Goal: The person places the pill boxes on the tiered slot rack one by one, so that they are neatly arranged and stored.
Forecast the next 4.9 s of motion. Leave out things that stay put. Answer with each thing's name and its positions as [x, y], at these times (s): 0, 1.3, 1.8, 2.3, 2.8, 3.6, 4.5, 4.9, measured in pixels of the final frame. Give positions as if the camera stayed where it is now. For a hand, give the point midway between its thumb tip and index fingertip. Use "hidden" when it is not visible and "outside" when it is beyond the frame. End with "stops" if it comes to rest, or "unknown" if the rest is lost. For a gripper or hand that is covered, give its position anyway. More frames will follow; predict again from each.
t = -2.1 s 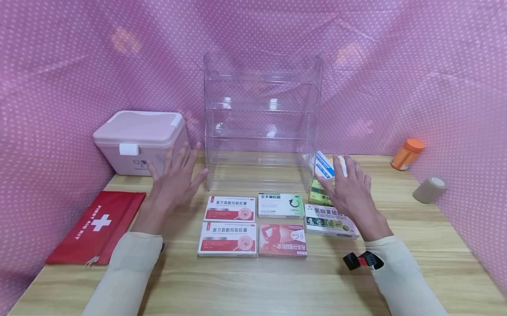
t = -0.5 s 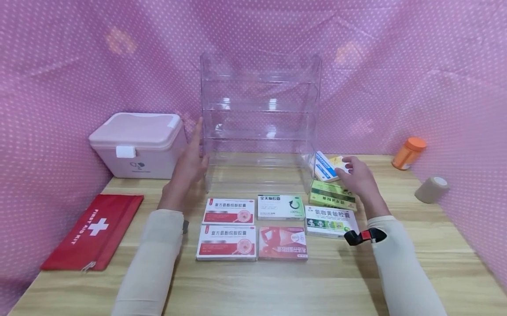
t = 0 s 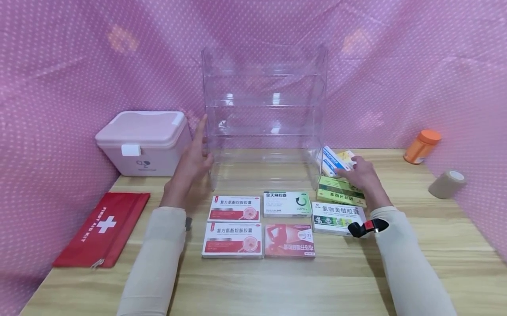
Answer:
blue and white medicine box: [334, 163] [335, 162] [336, 160] [336, 160] [336, 160] [337, 161] [345, 155] [364, 133]
right hand: [341, 163] [338, 169] [338, 168] [338, 167] [338, 163] [340, 163] [355, 157] [376, 143]

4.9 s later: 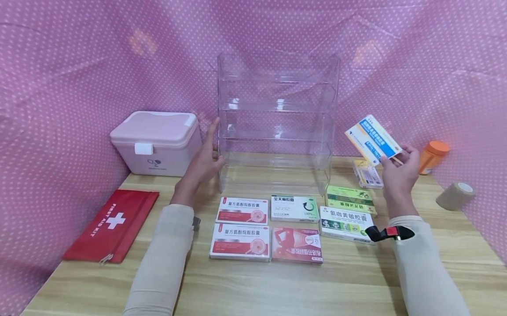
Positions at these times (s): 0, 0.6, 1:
blue and white medicine box: [374, 140] [370, 114] [342, 108]
right hand: [385, 151] [385, 131] [363, 120]

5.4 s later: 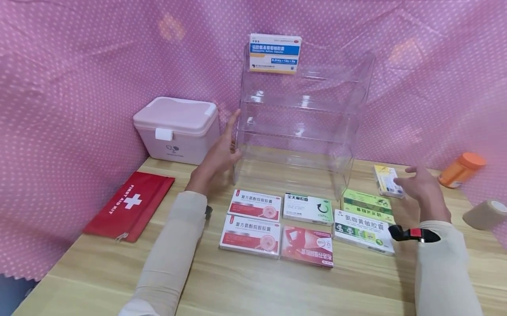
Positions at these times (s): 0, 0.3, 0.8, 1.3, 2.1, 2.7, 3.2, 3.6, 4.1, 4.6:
yellow and white medicine box: [388, 181] [388, 181] [380, 177] [380, 178] [377, 178] [375, 177] [374, 178] [375, 178] [386, 164] [408, 121]
right hand: [398, 176] [390, 194] [378, 191] [381, 186] [382, 186] [379, 185] [379, 185] [383, 184] [394, 172] [416, 133]

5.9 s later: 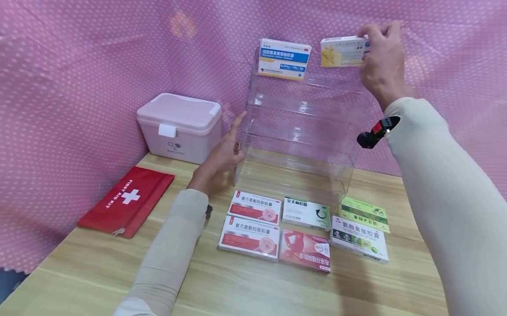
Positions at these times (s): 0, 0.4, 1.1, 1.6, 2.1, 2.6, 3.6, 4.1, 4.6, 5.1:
yellow and white medicine box: [345, 52] [332, 67] stops
right hand: [361, 48] [345, 61] [355, 69] [370, 125] [385, 182] [382, 206] [370, 211] [374, 213] stops

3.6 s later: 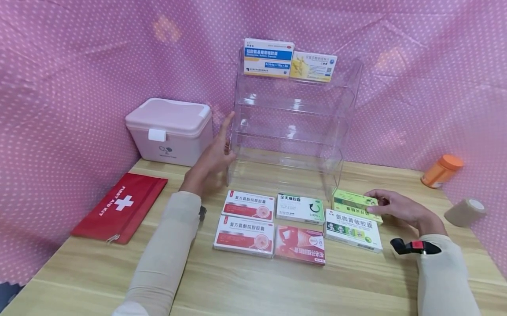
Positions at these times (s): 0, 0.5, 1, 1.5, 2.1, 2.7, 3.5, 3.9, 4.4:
lime green medicine box: [356, 205] [357, 205] [356, 204] [358, 204] [358, 203] [371, 183] [349, 116] [319, 81] [300, 86]
right hand: [361, 204] [365, 206] [365, 206] [365, 205] [365, 203] [380, 180] [367, 119] [335, 79] [314, 84]

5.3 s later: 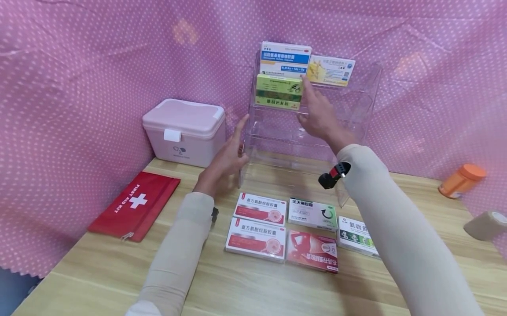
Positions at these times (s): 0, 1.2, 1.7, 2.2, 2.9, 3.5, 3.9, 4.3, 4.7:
white medicine box with green picture strip: [359, 237] [359, 237] [369, 238] [368, 229] [370, 223] stops
right hand: [297, 96] [376, 199] [383, 232] [376, 229] [379, 224] stops

